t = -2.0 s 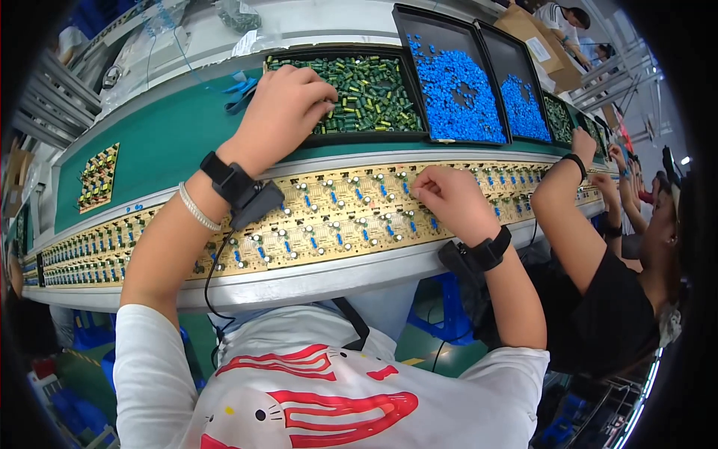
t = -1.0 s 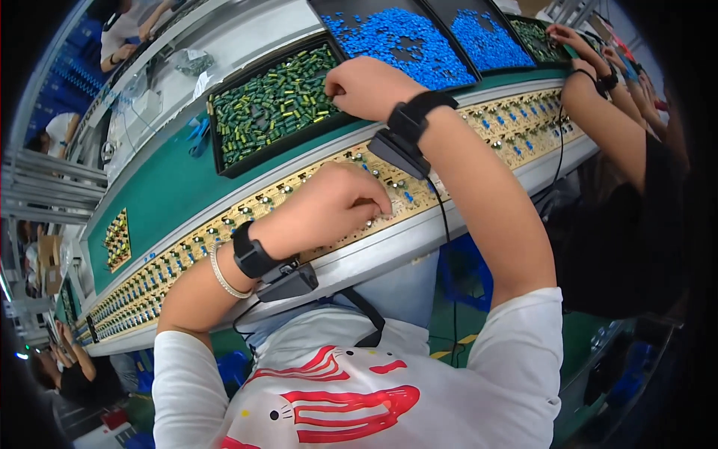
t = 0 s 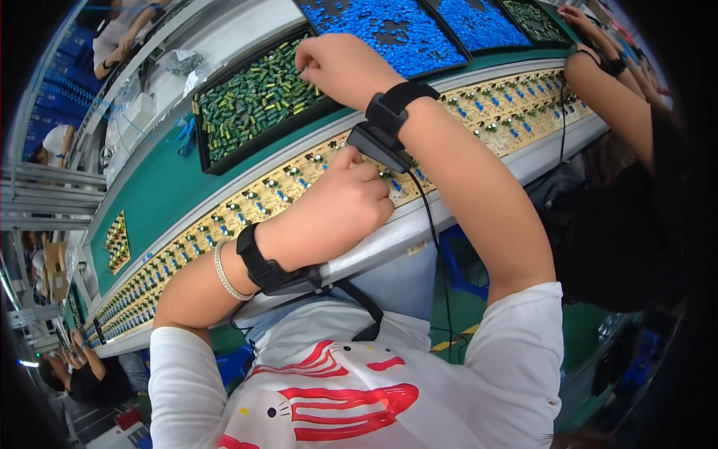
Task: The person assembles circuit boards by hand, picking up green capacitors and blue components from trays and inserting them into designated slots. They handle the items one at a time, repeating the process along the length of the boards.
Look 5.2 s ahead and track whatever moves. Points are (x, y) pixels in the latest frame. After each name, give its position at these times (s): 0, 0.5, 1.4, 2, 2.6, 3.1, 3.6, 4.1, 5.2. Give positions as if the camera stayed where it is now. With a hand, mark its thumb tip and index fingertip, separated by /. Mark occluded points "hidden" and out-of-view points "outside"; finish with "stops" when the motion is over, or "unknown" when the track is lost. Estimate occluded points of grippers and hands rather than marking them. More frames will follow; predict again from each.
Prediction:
green capacitor: (302, 71) (393, 134) (391, 145) (379, 138) hidden hidden hidden hidden hidden
green capacitor: hidden hidden (255, 118) (319, 169) (388, 191) (400, 191) hidden hidden hidden
green capacitor: hidden hidden hidden hidden hidden hidden (311, 83) (409, 139) (409, 141)
left hand: (367, 217)/(376, 212) (247, 117)/(245, 103) (252, 120)/(250, 118) (312, 173)/(322, 162) (378, 192)/(391, 186) (391, 195)/(403, 191) (393, 206)/(403, 198) (258, 122)/(257, 106) (283, 113)/(283, 111)
right hand: (304, 74)/(303, 66) (399, 136)/(390, 129) (396, 144)/(402, 144) (374, 126)/(398, 126) (322, 92)/(321, 84) (321, 86)/(322, 86) (322, 81)/(320, 79) (422, 141)/(409, 134) (420, 139)/(413, 135)

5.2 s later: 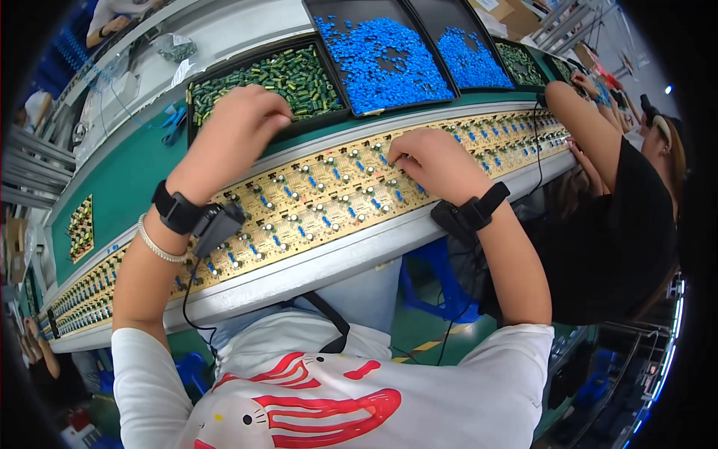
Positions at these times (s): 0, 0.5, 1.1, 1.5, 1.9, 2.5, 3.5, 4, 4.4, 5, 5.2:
green capacitor: (291, 119) (368, 180) (402, 197) (403, 201) hidden hidden hidden hidden hidden hidden hidden
green capacitor: hidden hidden hidden hidden hidden hidden (350, 121) (333, 188) (315, 191) hidden hidden
left hand: (281, 118)/(280, 116) (363, 180)/(369, 174) (391, 198)/(399, 198) (394, 201)/(405, 201) (406, 206)/(401, 202) (418, 200)/(417, 195) (295, 250)/(302, 245) (254, 122)/(258, 111) (254, 116)/(252, 112) (261, 200)/(272, 188) (271, 207)/(280, 199)
right hand: (402, 162)/(396, 158) (372, 101)/(367, 94) (323, 108)/(321, 100) (323, 110)/(327, 98) (331, 97)/(344, 92) (340, 91)/(342, 86) (347, 126)/(344, 119) (339, 189)/(329, 184) (321, 188)/(314, 184) (307, 194)/(307, 187) (288, 110)/(299, 106)

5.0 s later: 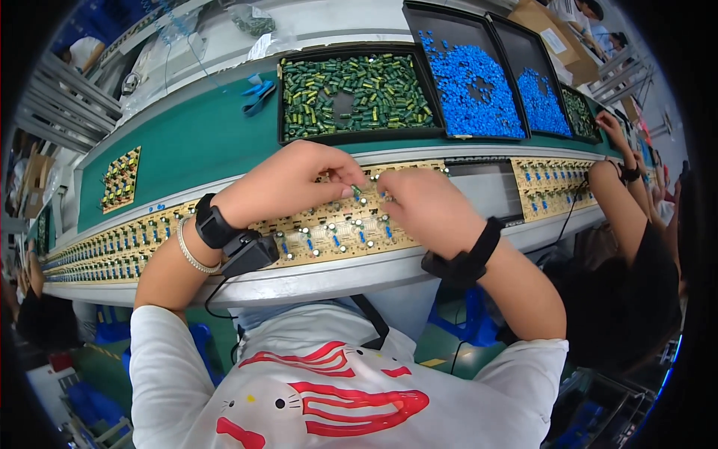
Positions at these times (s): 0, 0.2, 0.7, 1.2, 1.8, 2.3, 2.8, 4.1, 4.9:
green capacitor: (356, 190) (365, 199) (389, 236) hidden hidden hidden hidden hidden hidden
green capacitor: hidden hidden hidden (361, 97) (419, 183) (408, 189) (402, 192) hidden hidden
green capacitor: hidden hidden hidden hidden hidden (331, 105) (371, 146) (400, 235) hidden
green capacitor: hidden hidden hidden hidden hidden hidden hidden (355, 99) (414, 95)
left hand: (349, 195)/(361, 185) (356, 204)/(366, 198) (382, 238)/(393, 235) (377, 247)/(390, 247) (334, 105)/(341, 94) (324, 104)/(322, 102) (371, 152)/(359, 145) (389, 236)/(398, 234) (384, 208)/(388, 203)
right hand: (389, 198)/(388, 190) (387, 113)/(395, 111) (368, 108)/(364, 103) (369, 100)/(364, 91) (428, 180)/(418, 176) (413, 187)/(412, 184) (406, 189)/(413, 188) (361, 103)/(356, 100) (419, 100)/(411, 93)

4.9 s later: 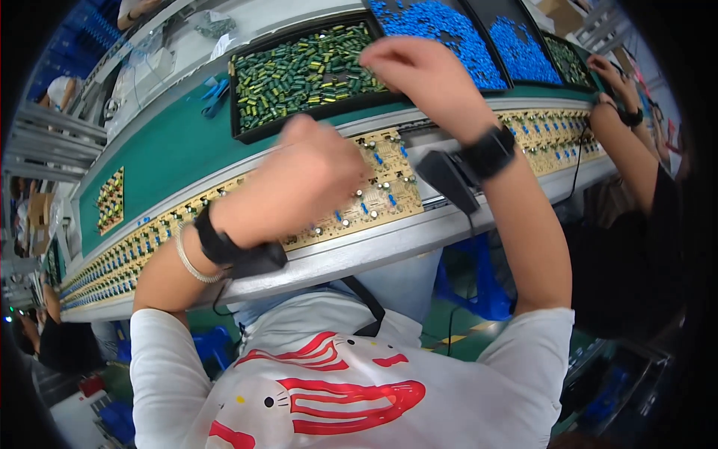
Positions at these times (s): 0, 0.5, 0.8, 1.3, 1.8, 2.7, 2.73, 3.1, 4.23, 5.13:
green capacitor: (363, 62) (397, 161) (389, 158) (386, 161) hidden hidden hidden hidden hidden hidden
green capacitor: hidden hidden (287, 77) (346, 153) (352, 172) (391, 206) (390, 206) (389, 210) hidden hidden
small blue component: hidden hidden hidden hidden hidden hidden hidden (426, 55) (415, 200) (405, 199)
left hand: (349, 187)/(353, 180) (285, 91)/(286, 87) (278, 80)/(284, 75) (336, 156)/(347, 146) (344, 169)/(356, 165) (378, 208)/(389, 207) (378, 208)/(389, 208) (375, 211)/(391, 212) (420, 77)/(424, 73) (421, 60)/(432, 66)
right hand: (368, 65)/(361, 60) (402, 159)/(401, 155) (396, 157)/(394, 152) (395, 161)/(389, 156) (373, 131)/(380, 124) (366, 37)/(372, 36) (381, 37)/(387, 35) (420, 55)/(430, 46) (425, 194)/(419, 188) (413, 201)/(413, 195)

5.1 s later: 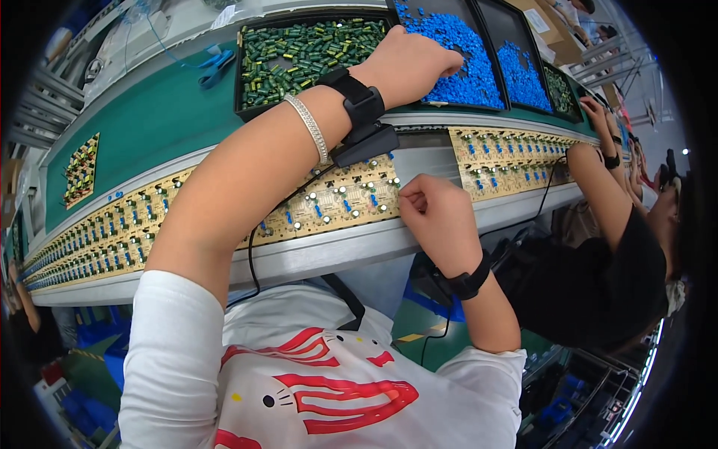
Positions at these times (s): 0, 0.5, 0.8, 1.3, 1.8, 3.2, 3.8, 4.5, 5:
small blue component: (455, 70) (425, 94) (389, 156) hidden hidden hidden hidden hidden hidden
green capacitor: hidden hidden hidden hidden hidden hidden hidden (331, 69) (353, 152)
tan circuit board panel: (508, 162) (508, 162) (508, 162) (508, 162) (508, 162) (508, 162) (508, 162) (465, 165) (441, 164)
left hand: (431, 68)/(440, 76) (424, 93)/(421, 87) (382, 160)/(394, 156) (383, 189)/(391, 190) (385, 154)/(391, 154) (338, 62)/(330, 63) (333, 65)/(331, 61) (324, 70)/(330, 62) (344, 151)/(350, 146)
right hand: (405, 201)/(405, 195) (404, 202)/(405, 198) (425, 176)/(424, 171) (430, 81)/(437, 79) (442, 74)/(449, 73) (402, 200)/(403, 193) (417, 197)/(415, 184) (508, 196)/(531, 175) (484, 176)/(500, 146)

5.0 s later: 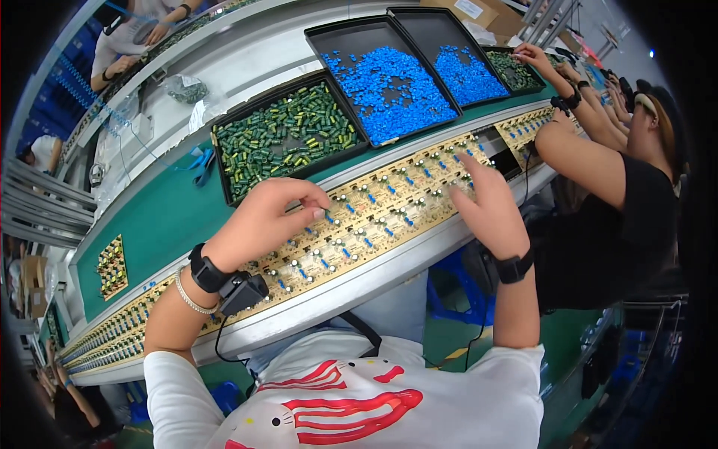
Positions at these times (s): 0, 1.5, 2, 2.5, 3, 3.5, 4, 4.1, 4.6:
green capacitor: hidden (305, 137) (362, 205) (370, 245) (367, 250) (359, 252) (356, 252) hidden hidden
green capacitor: hidden hidden hidden (266, 153) (322, 212) (329, 222) (333, 225) (334, 223) (360, 208)
tan circuit board panel: (418, 189) (443, 177) stops
left hand: (317, 213)/(322, 208) (345, 215)/(345, 210) (276, 163)/(272, 148) (263, 157)/(261, 153) (313, 215)/(321, 207) (324, 226)/(332, 216) (325, 227)/(333, 220) (328, 226)/(336, 220) (349, 213)/(359, 206)
right hand: (451, 188)/(459, 154) (313, 140)/(310, 134) (364, 206)/(357, 199) (378, 244)/(372, 239) (376, 248)/(370, 243) (375, 254)/(369, 250) (364, 255)/(363, 247) (357, 222)/(358, 213) (318, 142)/(315, 135)

